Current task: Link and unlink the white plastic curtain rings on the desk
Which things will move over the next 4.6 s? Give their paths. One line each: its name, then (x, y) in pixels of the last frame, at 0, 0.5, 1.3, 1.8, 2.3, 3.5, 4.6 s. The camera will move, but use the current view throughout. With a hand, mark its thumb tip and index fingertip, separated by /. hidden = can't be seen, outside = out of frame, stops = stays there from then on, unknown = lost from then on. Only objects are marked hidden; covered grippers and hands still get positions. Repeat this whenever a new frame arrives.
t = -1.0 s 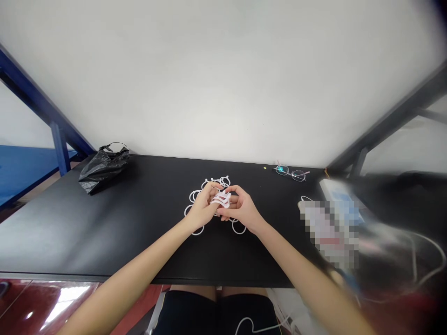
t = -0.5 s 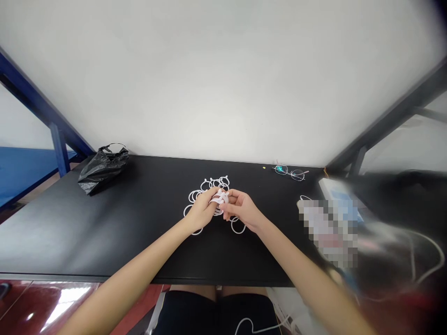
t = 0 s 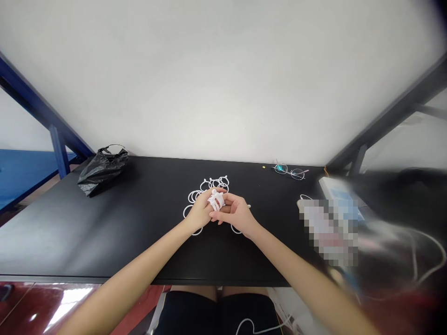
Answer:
bunch of white curtain rings: (217, 201) (221, 209) (215, 208) (215, 211) (176, 196) (154, 189) (154, 189)
left hand: (219, 201)/(226, 194) (224, 210)/(234, 202) (217, 207)/(230, 203) (225, 202)/(228, 206) (172, 201)/(171, 203) (198, 196)/(190, 194) (202, 174)/(208, 166)
right hand: (211, 219)/(214, 206) (215, 213)/(214, 222) (210, 218)/(208, 228) (208, 227)/(210, 236) (226, 194)/(225, 194) (236, 185)/(236, 187) (216, 209)/(211, 206)

